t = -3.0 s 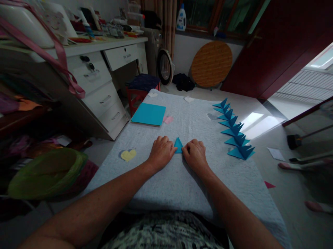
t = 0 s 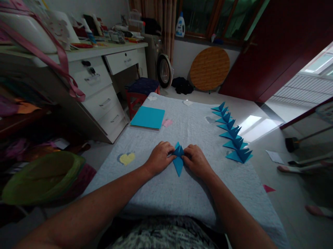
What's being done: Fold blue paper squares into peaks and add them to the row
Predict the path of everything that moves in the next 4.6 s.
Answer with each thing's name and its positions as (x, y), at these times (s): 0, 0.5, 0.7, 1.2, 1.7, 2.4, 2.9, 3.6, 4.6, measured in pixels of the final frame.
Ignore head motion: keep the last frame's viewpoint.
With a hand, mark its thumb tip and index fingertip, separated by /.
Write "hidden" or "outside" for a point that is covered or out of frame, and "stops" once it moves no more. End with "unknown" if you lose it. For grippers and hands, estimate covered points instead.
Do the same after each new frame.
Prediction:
left hand: (176, 156)/(175, 156) (180, 154)/(180, 156) (181, 153)/(179, 158) (180, 154)/(181, 156) (178, 153)/(177, 154) (181, 154)/(181, 155) (181, 153)/(181, 155) (180, 153)/(181, 154) (181, 155)/(182, 157)

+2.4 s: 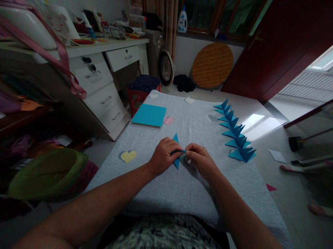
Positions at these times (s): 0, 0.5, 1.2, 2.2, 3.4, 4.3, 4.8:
blue origami crane: (177, 152) (176, 153) (175, 153) (175, 154) (175, 159) stops

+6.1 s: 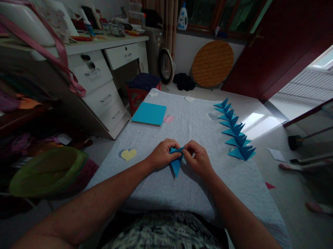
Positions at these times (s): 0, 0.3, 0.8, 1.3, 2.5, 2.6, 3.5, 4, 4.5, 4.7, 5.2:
blue origami crane: (176, 158) (177, 154) (176, 156) (185, 151) (179, 148) (178, 148) (238, 159) (249, 166) (245, 165) (245, 165) (247, 167)
left hand: (182, 154)/(180, 154) (181, 150)/(179, 149) (181, 150)/(182, 150) (172, 131)/(183, 140) (181, 142)/(179, 142) (181, 142)/(179, 142) (183, 149)/(182, 145) stops
right hand: (184, 151)/(185, 154) (188, 147)/(189, 153) (186, 150)/(182, 140) (189, 147)/(188, 148) (187, 148)/(188, 149) (187, 148)/(187, 150) (242, 170)/(238, 164) (256, 174)/(253, 170) (248, 174)/(247, 169) (247, 173)/(246, 170) (257, 179)/(252, 175)

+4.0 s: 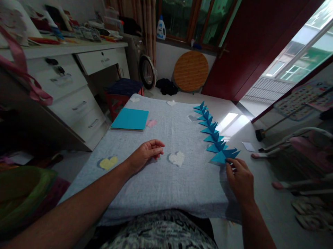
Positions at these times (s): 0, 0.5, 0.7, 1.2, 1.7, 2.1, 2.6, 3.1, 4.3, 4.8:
blue paper square: (131, 119) (131, 119) (131, 119) (131, 119) (131, 119) (131, 119) (131, 119) (131, 117) (160, 141) (162, 150)
left hand: (163, 150)/(163, 147) (163, 150)/(163, 147) (163, 150)/(163, 148) (163, 151)/(163, 148) (165, 154)/(164, 151) (156, 164)/(160, 159) (146, 131)/(143, 125) (142, 126)/(141, 125) (156, 149)/(161, 147) (154, 162)/(158, 164)
right hand: (228, 163)/(226, 160) (223, 164)/(222, 161) (222, 164)/(222, 161) (228, 167)/(225, 165) (186, 158)/(186, 157) (170, 145)/(169, 146) (169, 147)/(166, 149) (168, 147)/(166, 149) (170, 147)/(164, 145) (173, 162)/(170, 166)

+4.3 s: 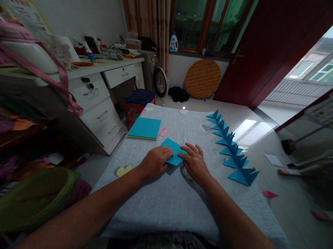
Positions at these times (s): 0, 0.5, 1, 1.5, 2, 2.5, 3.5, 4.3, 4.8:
blue paper square: (173, 152) (175, 163) (176, 163) (176, 164) stops
left hand: (169, 160)/(173, 158) (166, 175)/(171, 177) (167, 165)/(169, 154) (167, 165)/(170, 163) (168, 162)/(171, 159) (168, 166)/(173, 163) (168, 166)/(172, 164) (169, 168)/(173, 165) (168, 166)/(171, 163)
right hand: (183, 159)/(177, 156) (187, 177)/(183, 180) (187, 167)/(186, 159) (188, 168)/(187, 166) (188, 166)/(187, 165) (189, 167)/(188, 160) (190, 168)/(188, 164) stops

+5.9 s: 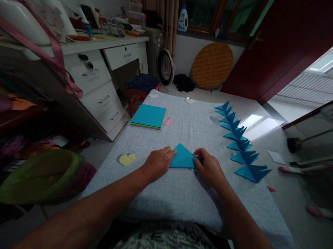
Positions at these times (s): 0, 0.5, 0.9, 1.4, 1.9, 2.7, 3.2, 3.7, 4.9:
left hand: (173, 156)/(175, 154) (173, 156)/(175, 154) (172, 157)/(175, 155) (169, 157)/(176, 152) (157, 165)/(166, 159) (155, 183)/(161, 170) (150, 181)/(156, 171) (153, 177)/(158, 166) (152, 179)/(156, 174)
right hand: (195, 159)/(194, 156) (196, 159)/(194, 155) (196, 159)/(193, 156) (180, 169)/(175, 162) (170, 184)/(168, 164) (185, 190)/(183, 167) (206, 186)/(204, 167) (216, 176)/(210, 170) (211, 180)/(209, 170)

